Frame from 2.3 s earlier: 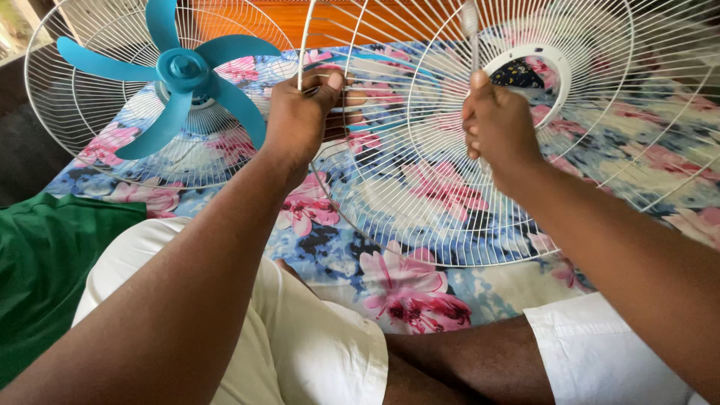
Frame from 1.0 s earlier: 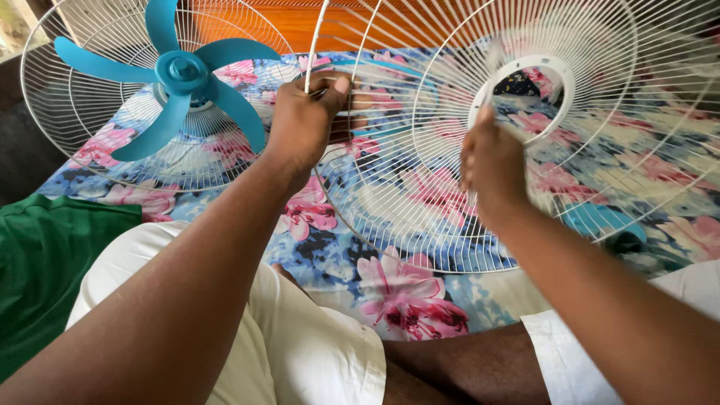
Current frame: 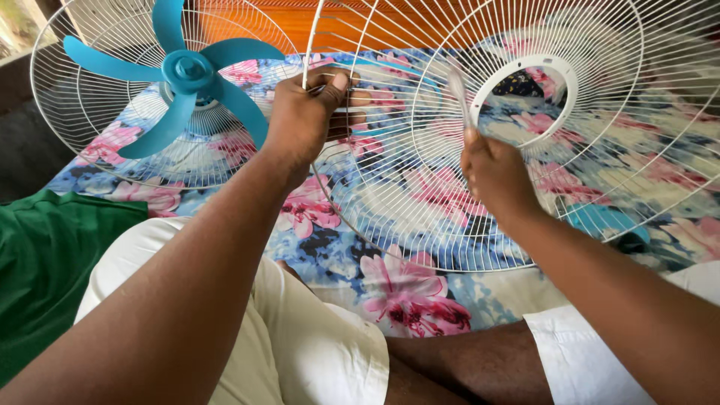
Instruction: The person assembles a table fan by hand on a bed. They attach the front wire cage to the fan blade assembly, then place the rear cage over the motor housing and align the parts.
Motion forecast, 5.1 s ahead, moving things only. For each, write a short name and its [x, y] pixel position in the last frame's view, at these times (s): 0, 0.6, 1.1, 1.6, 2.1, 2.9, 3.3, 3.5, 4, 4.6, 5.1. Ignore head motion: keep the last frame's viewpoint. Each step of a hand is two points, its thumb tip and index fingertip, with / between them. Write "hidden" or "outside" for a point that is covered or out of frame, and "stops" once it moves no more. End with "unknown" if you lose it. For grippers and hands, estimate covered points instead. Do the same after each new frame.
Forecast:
white wire fan cage with open center ring: [523, 101] [505, 100] [543, 98] [533, 98] [524, 102] [535, 102] [523, 102] [522, 100] [524, 108] [520, 106] [511, 103]
purple and clear toothbrush: [468, 121] [507, 132] [505, 128] [495, 130] [493, 135] [503, 144] [485, 152] [416, 138] [450, 177] [434, 200] [412, 208]
left hand: [343, 75]/[355, 82] [337, 89]/[349, 92] [372, 120]/[384, 123] [353, 38]/[354, 43] [320, 107]/[338, 127] [332, 52]/[351, 83] [330, 68]/[349, 90] stops
right hand: [472, 136]/[471, 173] [485, 141]/[486, 143] [491, 119]/[492, 135] [481, 120]/[478, 139] [475, 136]/[474, 154] [488, 152]/[490, 163] [481, 157]/[466, 174] [427, 145]/[422, 177] [454, 178]/[455, 211] [435, 196]/[447, 226] [414, 207]/[426, 236]

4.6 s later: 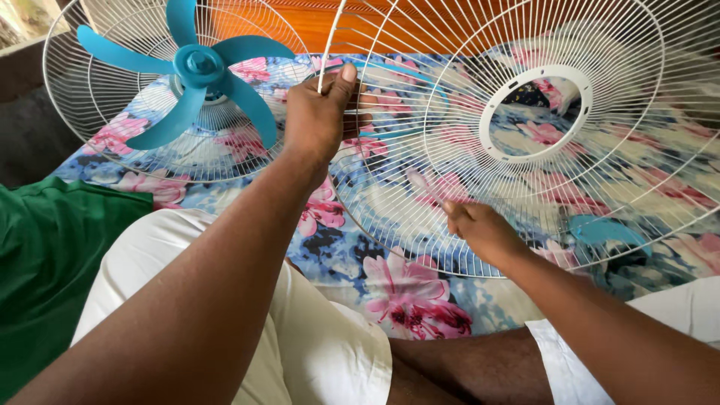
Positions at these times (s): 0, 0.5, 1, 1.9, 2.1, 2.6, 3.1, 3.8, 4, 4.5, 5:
white wire fan cage with open center ring: [536, 113] [527, 109] [541, 113] [545, 113] [540, 111] [527, 111] [523, 110] [519, 111] [525, 111] stops
purple and clear toothbrush: [442, 202] [420, 210] [441, 203] [461, 143] [446, 160] [430, 164] [434, 159] [406, 163] [393, 160] [388, 161] [462, 157]
right hand: [443, 199]/[454, 229] [422, 208]/[433, 239] [438, 201]/[448, 230] [467, 150]/[461, 185] [451, 165]/[442, 201] [434, 165]/[426, 201] [438, 163]/[433, 201] [407, 169]/[411, 204] [397, 164]/[399, 205] [395, 172]/[402, 210] [466, 162]/[460, 198]

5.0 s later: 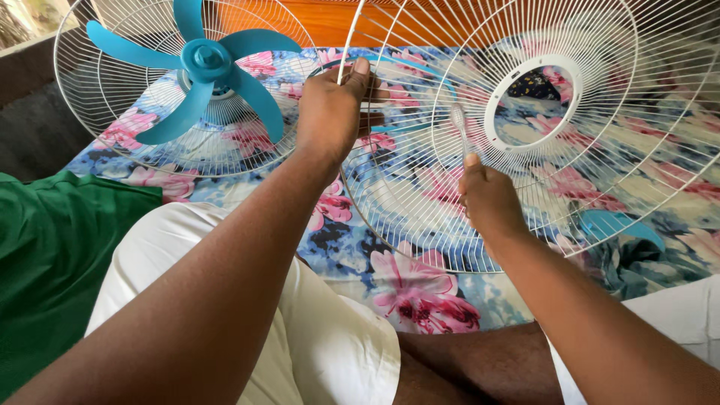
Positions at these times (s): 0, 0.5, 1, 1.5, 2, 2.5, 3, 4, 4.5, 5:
white wire fan cage with open center ring: [533, 102] [532, 106] [531, 105] [535, 106] [531, 105] [518, 104] [573, 103] [548, 105] [545, 101] [535, 102]
purple and clear toothbrush: [467, 152] [462, 156] [451, 157] [454, 163] [463, 159] [488, 154] [538, 125] [504, 147] [507, 156] [451, 163]
left hand: [364, 59]/[378, 87] [369, 61]/[379, 88] [367, 63]/[377, 89] [370, 63]/[382, 89] [367, 64]/[378, 88] [352, 72]/[366, 93] [392, 144]/[399, 143] [382, 17]/[383, 49] [361, 50]/[379, 92] [362, 48]/[377, 89]
right hand: [471, 157]/[465, 193] [462, 160]/[458, 199] [457, 162]/[458, 193] [462, 165]/[463, 194] [465, 161]/[462, 195] [487, 162]/[485, 188] [508, 127]/[512, 136] [482, 162]/[489, 148] [475, 164]/[507, 144] [453, 167]/[456, 192]

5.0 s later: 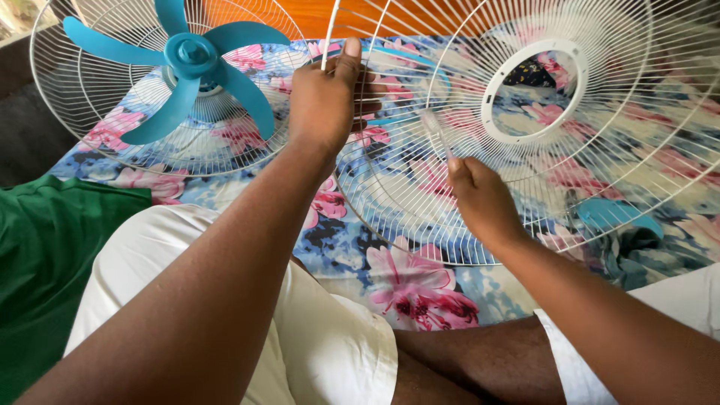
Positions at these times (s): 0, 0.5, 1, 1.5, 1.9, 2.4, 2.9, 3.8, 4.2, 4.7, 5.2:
white wire fan cage with open center ring: [534, 90] [530, 87] [521, 88] [528, 91] [531, 91] [531, 91] [527, 91] [520, 96] [528, 96] stops
purple and clear toothbrush: [449, 155] [440, 151] [437, 168] [445, 169] [470, 160] [452, 179] [488, 165] [452, 187] [454, 187] [476, 172] [462, 181]
left hand: [353, 36]/[371, 80] [350, 42]/[368, 81] [351, 43]/[366, 80] [357, 40]/[372, 80] [360, 37]/[376, 79] [358, 41]/[373, 77] [358, 42]/[373, 81] [355, 56]/[366, 91] [356, 57]/[370, 87] [361, 54]/[375, 82] [364, 59]/[375, 86]
right hand: [451, 159]/[455, 184] [443, 169]/[447, 193] [442, 174]/[449, 198] [441, 179]/[445, 198] [473, 167]/[466, 193] [455, 182]/[457, 197] [493, 166]/[500, 179] [459, 189]/[460, 200] [453, 192]/[455, 210] [471, 182]/[468, 203] [463, 187]/[461, 214]

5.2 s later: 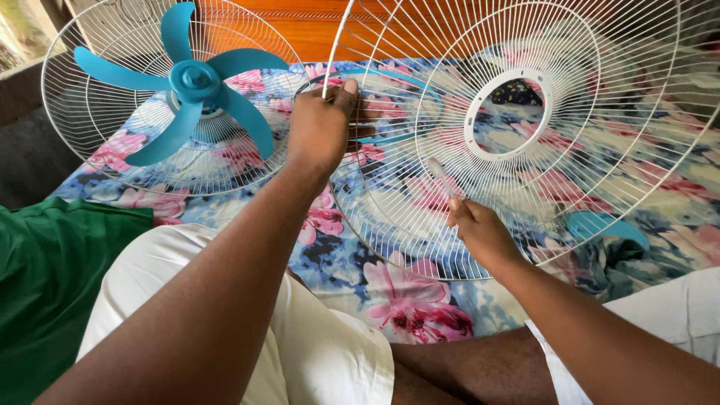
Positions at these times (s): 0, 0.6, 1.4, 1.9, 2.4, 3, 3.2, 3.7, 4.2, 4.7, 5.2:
white wire fan cage with open center ring: [509, 114] [509, 112] [507, 112] [510, 112] [510, 115] [529, 114] [531, 115] [522, 116] [507, 115] [546, 109] [541, 109]
purple and clear toothbrush: [452, 195] [466, 192] [447, 181] [449, 183] [434, 190] [442, 167] [446, 145] [445, 156] [480, 109] [523, 120] [512, 124]
left hand: [355, 83]/[366, 108] [351, 78]/[363, 103] [354, 77]/[366, 105] [353, 77]/[366, 102] [353, 80]/[365, 105] [364, 72]/[376, 101] [365, 74]/[377, 101] [357, 79]/[368, 106] [346, 81]/[361, 103] [374, 114]/[394, 128] [375, 77]/[392, 79]
right hand: [453, 201]/[452, 227] [464, 198]/[463, 220] [450, 188]/[450, 218] [446, 190]/[449, 219] [434, 195]/[441, 222] [445, 176]/[448, 203] [450, 157]/[454, 189] [444, 168]/[450, 199] [475, 105]/[465, 135] [496, 115]/[494, 129] [485, 127]/[485, 135]

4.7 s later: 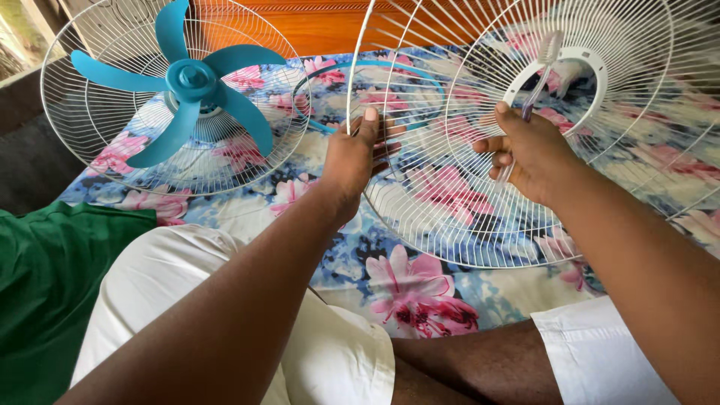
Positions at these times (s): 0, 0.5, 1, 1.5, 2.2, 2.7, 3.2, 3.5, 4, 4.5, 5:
white wire fan cage with open center ring: [551, 97] [545, 97] [527, 100] [551, 102] [544, 106] [545, 105] [537, 105] [536, 105] [519, 118] [454, 163] [530, 109]
purple and clear toothbrush: [528, 109] [516, 114] [497, 122] [447, 96] [458, 86] [567, 108] [431, 185] [386, 282] [328, 243] [279, 210] [377, 294]
left hand: [373, 107]/[394, 122] [372, 69]/[390, 71] [334, 1]/[364, 11] [353, 34]/[386, 32] [356, 29]/[390, 33] [350, 38]/[384, 36] [348, 37]/[382, 38] [354, 28]/[385, 33] [407, 50]/[408, 44] [424, 54]/[422, 59] [375, 90]/[375, 51]
right hand: [499, 105]/[497, 120] [487, 118]/[488, 126] [473, 124]/[474, 139] [404, 119]/[415, 114] [419, 105]/[418, 121] [527, 118]/[530, 120] [422, 203]/[428, 216] [384, 299]/[385, 305] [318, 232]/[316, 209] [271, 228]/[273, 211] [381, 310]/[387, 302]

